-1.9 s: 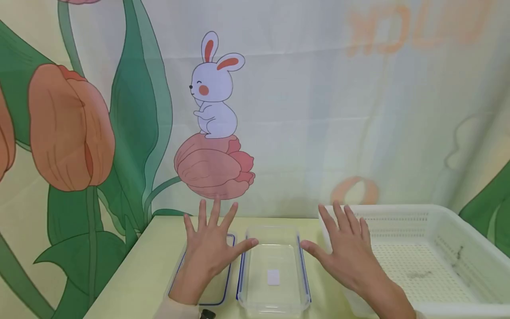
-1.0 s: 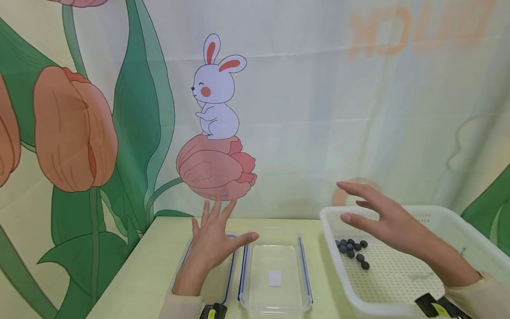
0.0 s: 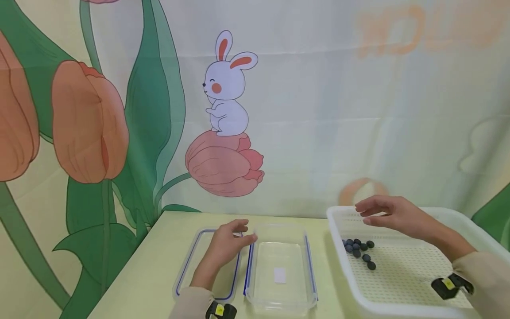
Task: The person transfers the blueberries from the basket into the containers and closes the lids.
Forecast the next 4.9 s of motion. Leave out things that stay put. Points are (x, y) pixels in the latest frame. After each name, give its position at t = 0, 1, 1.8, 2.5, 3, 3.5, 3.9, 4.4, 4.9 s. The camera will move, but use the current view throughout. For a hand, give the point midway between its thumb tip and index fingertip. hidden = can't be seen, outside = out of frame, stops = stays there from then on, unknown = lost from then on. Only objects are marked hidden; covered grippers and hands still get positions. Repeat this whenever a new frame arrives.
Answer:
dark blueberry: (371, 266) (371, 266) (373, 264) (357, 224) (331, 220) (300, 232) (284, 246) (261, 277) (255, 292)
right hand: (352, 210) (362, 249) (361, 253) (349, 219) (326, 216) (299, 228) (283, 240) (262, 268) (257, 280)

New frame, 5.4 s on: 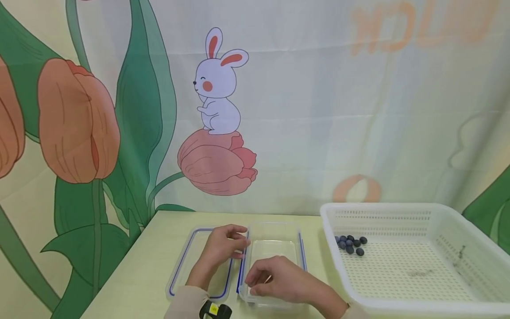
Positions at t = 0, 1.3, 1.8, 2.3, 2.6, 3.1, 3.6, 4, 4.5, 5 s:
dark blueberry: (360, 252) (360, 252) (360, 252) (360, 252) (360, 252) (360, 252) (358, 251) (358, 253) (355, 230) (342, 213)
right hand: (250, 278) (307, 220) (330, 207) (338, 214) (343, 221) (348, 234) (351, 243) (350, 246) (347, 226) (336, 210)

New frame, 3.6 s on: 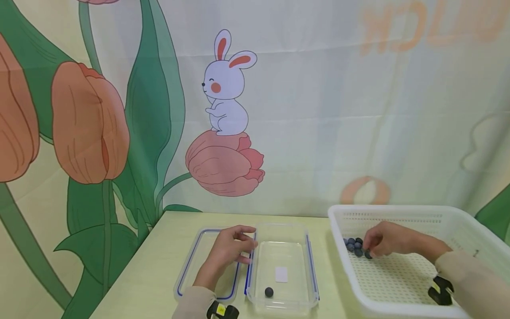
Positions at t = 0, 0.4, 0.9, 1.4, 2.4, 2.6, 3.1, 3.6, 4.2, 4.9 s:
dark blueberry: (368, 254) (368, 256) (365, 233) (352, 216) (298, 237) (287, 248) (273, 269) (266, 285) (262, 293) (258, 302)
right hand: (359, 246) (359, 249) (356, 228) (345, 213) (295, 234) (284, 243) (271, 263) (264, 279) (263, 280) (279, 251)

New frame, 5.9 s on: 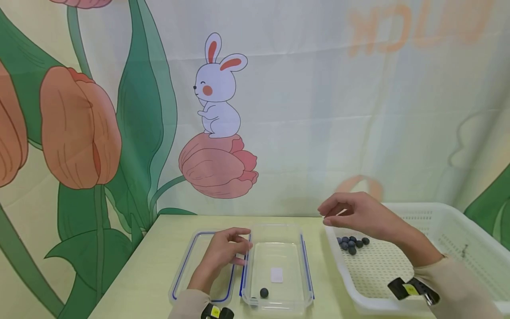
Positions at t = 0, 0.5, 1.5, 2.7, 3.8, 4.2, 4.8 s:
dark blueberry: (365, 241) (365, 241) (365, 241) (363, 217) (328, 215) (310, 228) (283, 259)
right hand: (317, 214) (338, 212) (354, 230) (353, 213) (323, 212) (306, 225) (280, 252)

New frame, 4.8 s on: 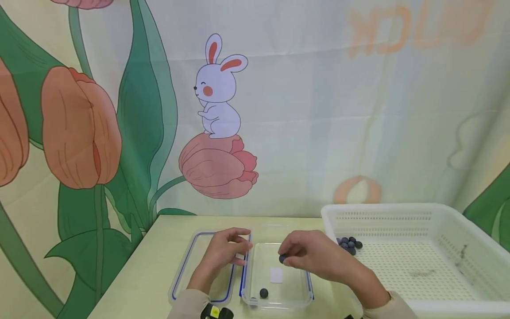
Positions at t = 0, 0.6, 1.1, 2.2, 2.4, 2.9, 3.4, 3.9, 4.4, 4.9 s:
dark blueberry: (283, 259) (274, 287) (270, 295) (263, 303) stops
right hand: (280, 253) (272, 279) (271, 285) (289, 246) (297, 239) (324, 214) (339, 214) (346, 228) (349, 236) (352, 239)

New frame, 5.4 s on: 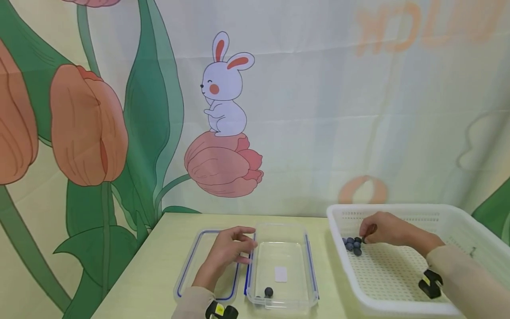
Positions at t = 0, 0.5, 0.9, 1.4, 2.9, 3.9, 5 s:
dark blueberry: (365, 239) (363, 218) (354, 206) (337, 209) (278, 280) (277, 302) (277, 302)
right hand: (355, 233) (354, 214) (347, 205) (331, 207) (276, 271) (275, 285) (326, 225)

